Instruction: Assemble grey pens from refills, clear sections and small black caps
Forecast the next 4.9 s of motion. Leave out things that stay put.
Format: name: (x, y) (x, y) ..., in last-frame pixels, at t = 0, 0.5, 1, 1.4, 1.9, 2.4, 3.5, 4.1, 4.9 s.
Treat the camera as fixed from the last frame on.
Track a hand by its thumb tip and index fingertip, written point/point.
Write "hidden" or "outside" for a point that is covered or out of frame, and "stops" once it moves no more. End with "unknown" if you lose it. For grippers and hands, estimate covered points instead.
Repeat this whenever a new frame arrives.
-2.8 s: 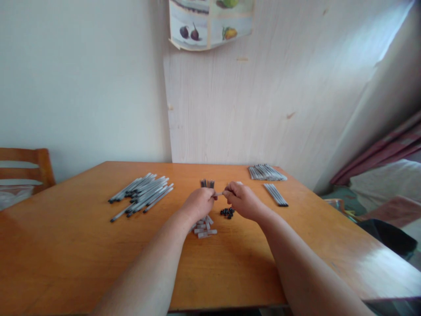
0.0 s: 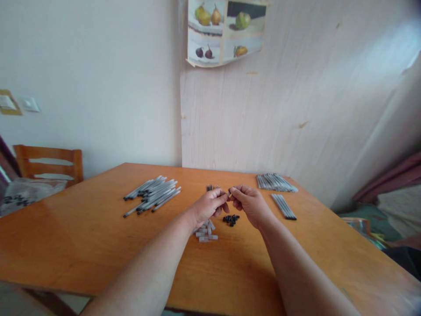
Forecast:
grey pen barrel with refill: (220, 197) (221, 196) (221, 196) (222, 197) (222, 197) (223, 197) (219, 206) stops
small black cap: (230, 191) (230, 191) (230, 191) (231, 192) (231, 189) (231, 191) (216, 185) stops
left hand: (230, 194)/(230, 202) (230, 194)/(229, 203) (231, 195)/(229, 202) (232, 195)/(230, 203) (230, 194)/(229, 201) (231, 196)/(230, 203) (216, 184)/(216, 186) stops
right hand: (231, 189)/(233, 196) (232, 190)/(233, 195) (231, 188)/(235, 197) (232, 189)/(235, 197) (233, 188)/(231, 192) (233, 187)/(235, 197) (216, 206)/(220, 212) stops

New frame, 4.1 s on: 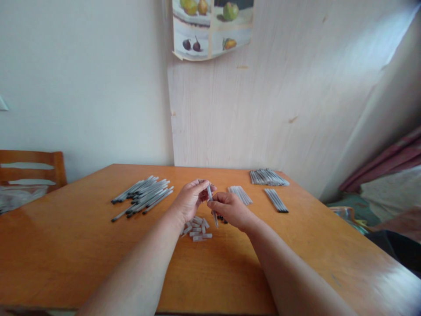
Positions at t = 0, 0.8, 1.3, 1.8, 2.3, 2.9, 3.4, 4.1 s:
right hand: (209, 204)/(215, 211) (209, 203)/(214, 211) (209, 204)/(212, 211) (208, 205)/(212, 211) (208, 202)/(211, 204) (212, 198)/(210, 206) (208, 198)/(213, 206) (213, 195)/(210, 204)

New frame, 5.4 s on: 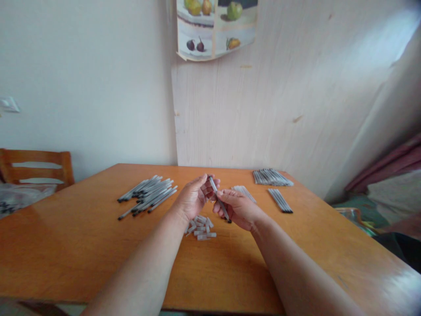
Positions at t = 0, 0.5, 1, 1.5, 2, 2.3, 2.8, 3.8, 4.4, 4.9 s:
grey pen barrel with refill: (219, 197) (214, 189) (200, 184) (200, 183) (199, 184) (198, 183) (200, 185) (205, 184) stops
small black cap: (210, 177) (205, 174) (189, 171) (189, 170) (188, 170) (186, 170) (188, 170) (192, 171) stops
short clear pen section: hidden hidden (212, 224) (212, 223) (212, 218) (213, 204) (213, 201) (218, 196) stops
left hand: (207, 176)/(213, 178) (212, 181)/(214, 183) (198, 176)/(197, 178) (198, 176)/(197, 178) (198, 176)/(197, 178) (196, 176)/(195, 177) (198, 175)/(197, 178) (207, 179)/(206, 182) stops
right hand: (218, 193)/(216, 202) (220, 190)/(216, 200) (216, 220)/(214, 218) (216, 225)/(215, 223) (217, 219)/(217, 220) (216, 207)/(217, 212) (216, 204)/(215, 209) (218, 197)/(217, 200) stops

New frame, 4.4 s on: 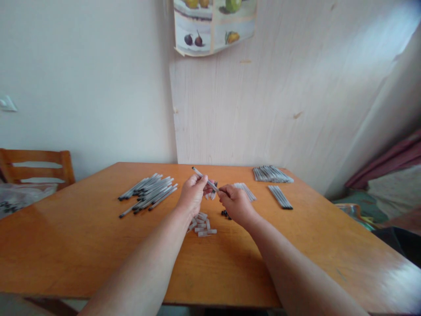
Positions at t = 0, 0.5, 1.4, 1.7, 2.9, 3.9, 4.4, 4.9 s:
grey pen barrel with refill: (206, 180) (206, 181) (208, 175) (216, 189) (288, 195) stops
small black cap: (193, 168) (192, 169) (198, 162) (220, 177) (293, 205) (292, 205) (293, 205) hidden
short clear pen section: (218, 190) (218, 192) (217, 188) (214, 199) hidden hidden hidden hidden
left hand: (208, 176)/(207, 179) (208, 177)/(206, 179) (212, 175)/(210, 176) (218, 186)/(219, 183) (188, 200)/(186, 199) (191, 201)/(188, 201) (190, 201)/(188, 201) (186, 200)/(184, 202)
right hand: (220, 193)/(218, 197) (220, 192)/(218, 197) (227, 184)/(224, 188) (230, 176)/(225, 185) (298, 203)/(296, 207) (295, 204)/(290, 204) (299, 206)/(291, 204) (293, 201)/(286, 198)

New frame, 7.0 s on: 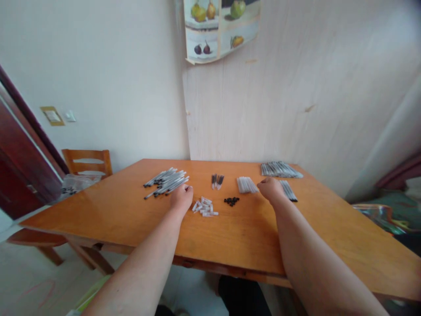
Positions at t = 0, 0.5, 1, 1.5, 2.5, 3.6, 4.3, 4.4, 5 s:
translucent grey pen barrel: (254, 184) (254, 184) (255, 184) (228, 178) (197, 178) stops
thin black ink refill: (222, 182) (222, 182) (222, 182) (222, 182) (222, 182) hidden (217, 179) (217, 179) (217, 172)
left hand: (191, 187)/(191, 192) (191, 183)/(191, 188) (191, 183)/(192, 188) (204, 183)/(204, 173) (199, 180)/(201, 178) (200, 182)/(201, 184) stops

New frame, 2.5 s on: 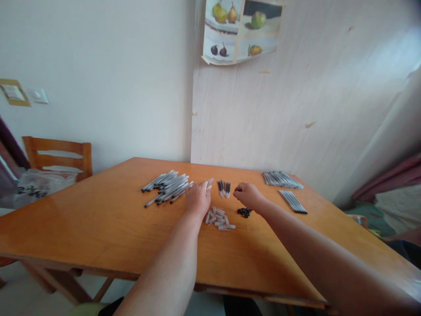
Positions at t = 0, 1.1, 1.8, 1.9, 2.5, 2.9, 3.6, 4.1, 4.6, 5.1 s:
translucent grey pen barrel: (208, 185) (208, 188) (209, 187) (208, 187) (209, 187) (209, 186) (211, 189) (213, 190) (219, 192) (221, 193)
thin black ink refill: (229, 189) hidden (224, 186) (224, 186) (226, 179) (246, 178) (243, 182) (243, 182) (238, 186) (229, 191)
left hand: (210, 187)/(210, 184) (211, 189)/(210, 191) (210, 189)/(209, 192) (210, 189)/(209, 192) (210, 189)/(209, 192) (209, 189)/(213, 186) (208, 192)/(213, 192) (212, 193)/(217, 192) (219, 195)/(224, 195) (221, 197)/(226, 198)

